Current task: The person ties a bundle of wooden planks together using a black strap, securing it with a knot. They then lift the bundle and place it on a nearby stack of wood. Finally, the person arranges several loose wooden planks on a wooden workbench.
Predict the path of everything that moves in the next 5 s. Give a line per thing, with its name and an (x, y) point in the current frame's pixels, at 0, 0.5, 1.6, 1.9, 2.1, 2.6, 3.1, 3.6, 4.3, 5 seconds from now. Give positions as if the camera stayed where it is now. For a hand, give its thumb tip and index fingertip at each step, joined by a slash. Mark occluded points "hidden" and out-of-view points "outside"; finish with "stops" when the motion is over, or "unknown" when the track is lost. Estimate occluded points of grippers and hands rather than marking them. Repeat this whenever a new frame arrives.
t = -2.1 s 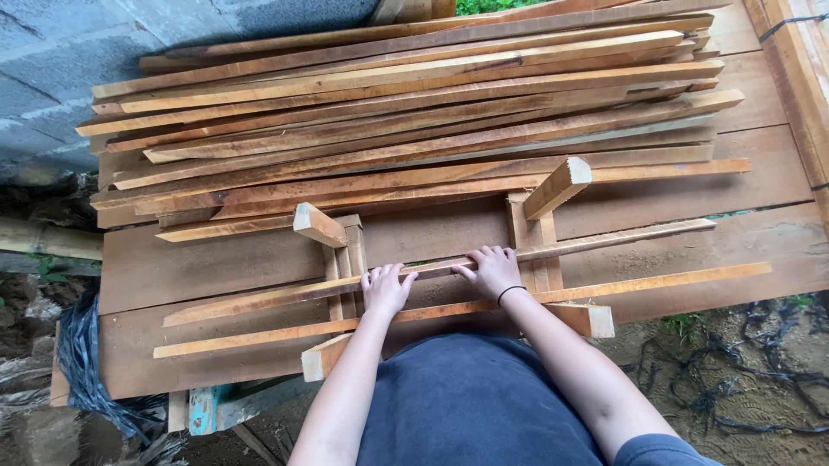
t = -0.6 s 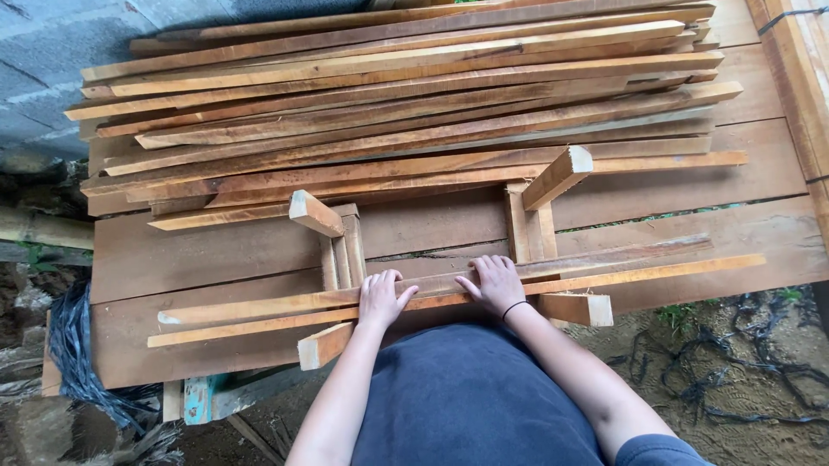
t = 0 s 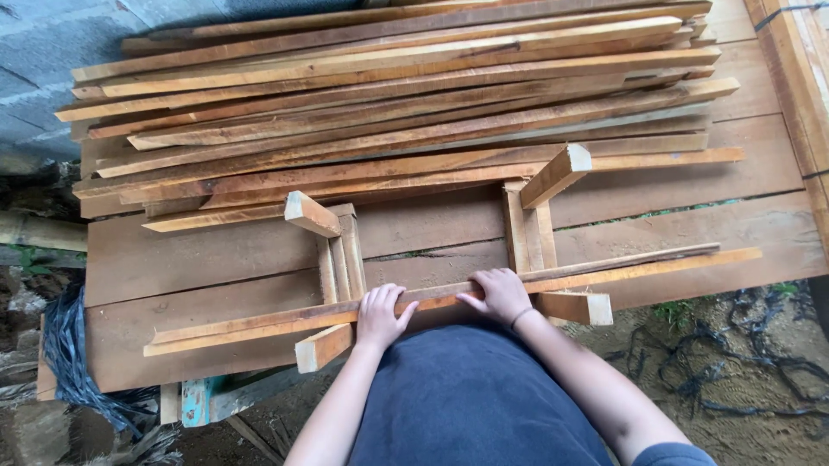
long tan wooden slat: (412, 137) (412, 137) (425, 136) (422, 132) (415, 139) (423, 195) (434, 213) (426, 231) (422, 236) (426, 249)
left hand: (416, 305)/(404, 290) (417, 294)/(402, 297) (385, 164)/(378, 140) (380, 160)/(375, 139) (370, 164)/(363, 138) (385, 222)/(376, 210) (388, 233)/(390, 221) (390, 248)/(391, 239) (405, 249)/(392, 232) (403, 263)/(392, 247)
right hand: (462, 297)/(472, 280) (454, 289)/(475, 288) (466, 150)/(470, 116) (468, 145)/(470, 120) (467, 153)/(471, 125) (486, 205)/(488, 175) (471, 223)/(467, 208) (466, 237)/(466, 224) (449, 238)/(462, 221) (457, 259)/(469, 240)

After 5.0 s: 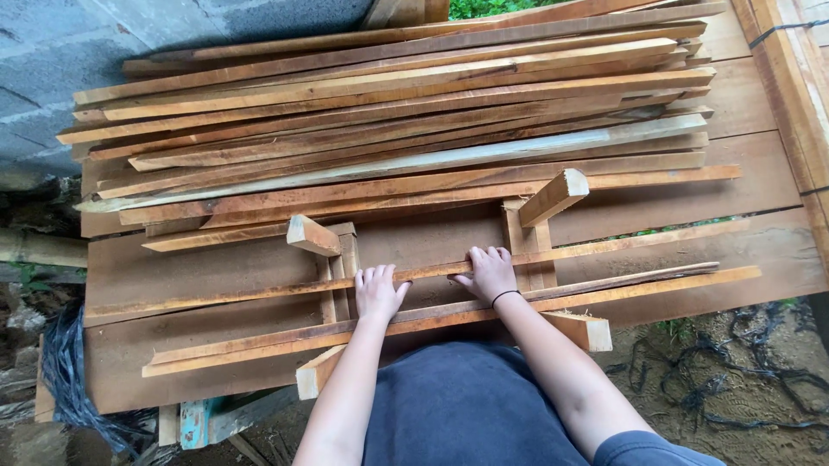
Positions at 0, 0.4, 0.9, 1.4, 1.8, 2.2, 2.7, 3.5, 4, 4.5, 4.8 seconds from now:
long tan wooden slat: (427, 272) (427, 272) (429, 280) (428, 289) (429, 298) (426, 295) (426, 300) stops
reddish wooden slat with dark knot: (417, 183) (417, 183) (417, 183) (417, 183) (417, 183) (417, 183) (417, 183) (417, 183) (412, 183) (409, 160) (416, 185)
left hand: (405, 286)/(394, 270) (405, 278)/(396, 270) (407, 289)/(390, 277) (402, 291)/(387, 288) (403, 291)/(387, 302) (402, 294)/(387, 297) (403, 307)/(391, 301) (386, 208)/(380, 196) (376, 204)/(370, 187) (360, 177)/(358, 161) (355, 212)/(356, 195)
right hand: (458, 281)/(470, 262) (457, 271)/(464, 260) (456, 279)/(469, 267) (459, 274)/(476, 278) (456, 282)/(477, 289) (462, 284)/(476, 282) (462, 300)/(475, 287) (448, 198)/(458, 177) (453, 195)/(460, 173) (460, 166)/(464, 145) (485, 187)/(487, 168)

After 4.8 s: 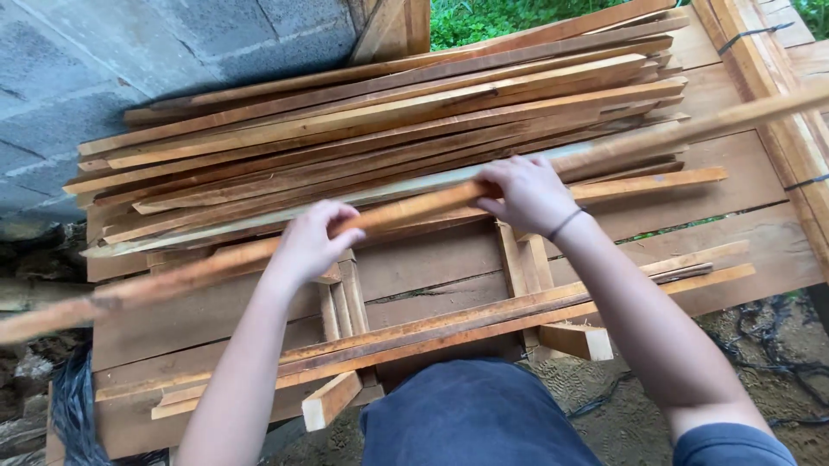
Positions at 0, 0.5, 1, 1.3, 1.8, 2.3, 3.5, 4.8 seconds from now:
reddish wooden slat with dark knot: (414, 207) (435, 247) (432, 263) (430, 264) (430, 273) (435, 283) (433, 306) (433, 301)
left hand: (356, 237)/(356, 220) (385, 270)/(384, 255) (395, 279)/(393, 269) (408, 273)/(393, 275) (402, 280)/(390, 271) (406, 300)/(390, 287) (401, 306)/(394, 303) (395, 307)/(389, 309)
right hand: (481, 205)/(482, 187) (481, 248)/(476, 228) (474, 262)/(466, 252) (450, 256)/(464, 257) (452, 273)/(462, 257) (458, 293)/(471, 269) (459, 293)/(475, 291) (463, 290)/(475, 289)

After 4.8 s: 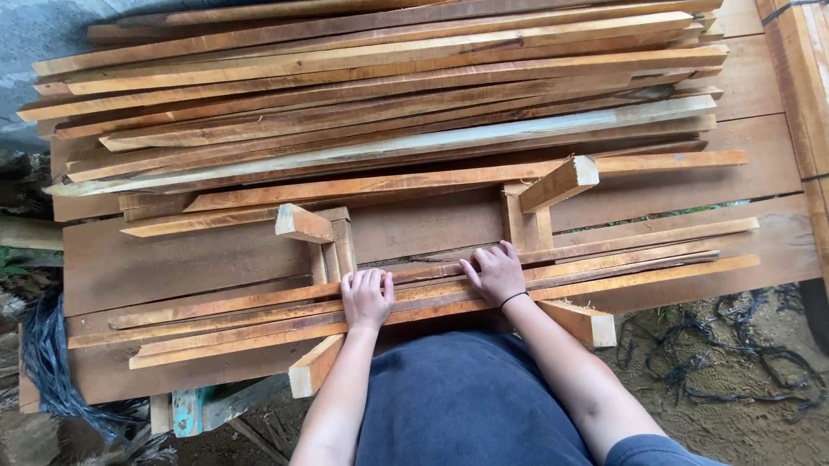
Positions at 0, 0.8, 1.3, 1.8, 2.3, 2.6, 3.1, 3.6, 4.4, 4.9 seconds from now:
orange wooden slat with angled end: (466, 175) (466, 175) (466, 175) (466, 175) (466, 175) (466, 175) (466, 175) (461, 176) (424, 134) (451, 242)
left hand: (390, 275)/(384, 278) (388, 272)/(384, 272) (389, 272)/(383, 268) (391, 280)/(387, 280) (423, 321)/(394, 274) (420, 303)/(395, 276) (396, 257)/(388, 270) (397, 203)/(388, 175) (368, 160)/(346, 132) (409, 264)/(406, 246)
right hand: (462, 263)/(475, 262) (461, 265)/(472, 257) (464, 265)/(473, 254) (460, 277)/(472, 264) (467, 317)/(463, 263) (458, 298)/(461, 262) (453, 246)/(459, 245) (467, 194)/(474, 168) (485, 150)/(478, 118) (475, 255)/(474, 224)

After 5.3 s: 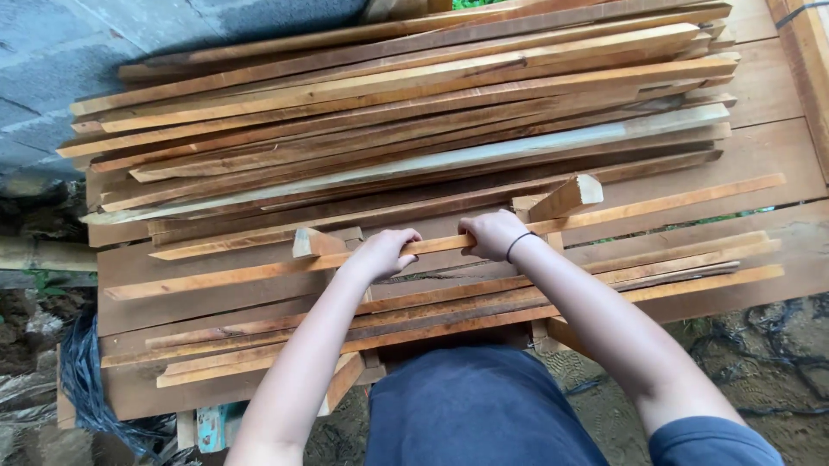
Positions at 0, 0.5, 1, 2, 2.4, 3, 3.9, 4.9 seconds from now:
orange wooden slat with angled end: (446, 243) (451, 257) (458, 259) (455, 274) (458, 276) (462, 295) (465, 303) (453, 313)
left hand: (414, 260)/(417, 244) (415, 268)/(419, 260) (413, 276)/(414, 255) (421, 278)/(408, 275) (424, 286)/(407, 276) (425, 316)/(416, 298) (421, 332)/(413, 311) (409, 329)/(408, 308)
right hand: (465, 256)/(467, 233) (462, 267)/(464, 251) (469, 268)/(467, 253) (461, 261)/(478, 262) (464, 281)/(475, 262) (475, 307)/(483, 286) (486, 322)/(489, 297) (486, 320)/(481, 298)

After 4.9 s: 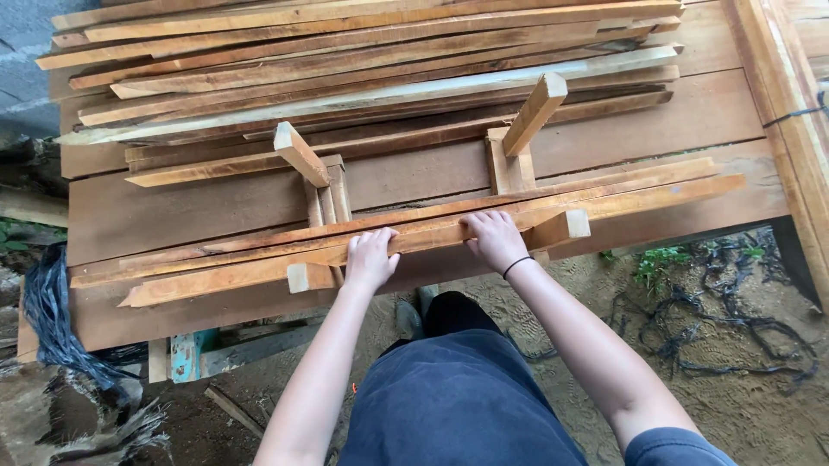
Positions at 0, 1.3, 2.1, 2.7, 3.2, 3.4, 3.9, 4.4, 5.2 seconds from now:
pale wooden slat with pointed ends: (404, 140) (404, 140) (404, 140) (404, 140) (404, 140) (412, 140) (408, 113) (411, 66) (415, 148)
left hand: (395, 258)/(393, 236) (415, 262)/(399, 251) (397, 270)/(397, 251) (414, 241)/(404, 238) (388, 167)/(380, 151) (371, 168)/(362, 142) (353, 145)/(350, 136) (348, 97)/(341, 80) (370, 173)/(368, 161)
right hand: (470, 244)/(466, 220) (453, 253)/(463, 236) (461, 253)/(459, 239) (438, 229)/(444, 222) (443, 158)/(450, 134) (455, 157)/(457, 131) (455, 115)/(458, 103) (453, 80)/(457, 58) (457, 159)/(459, 151)

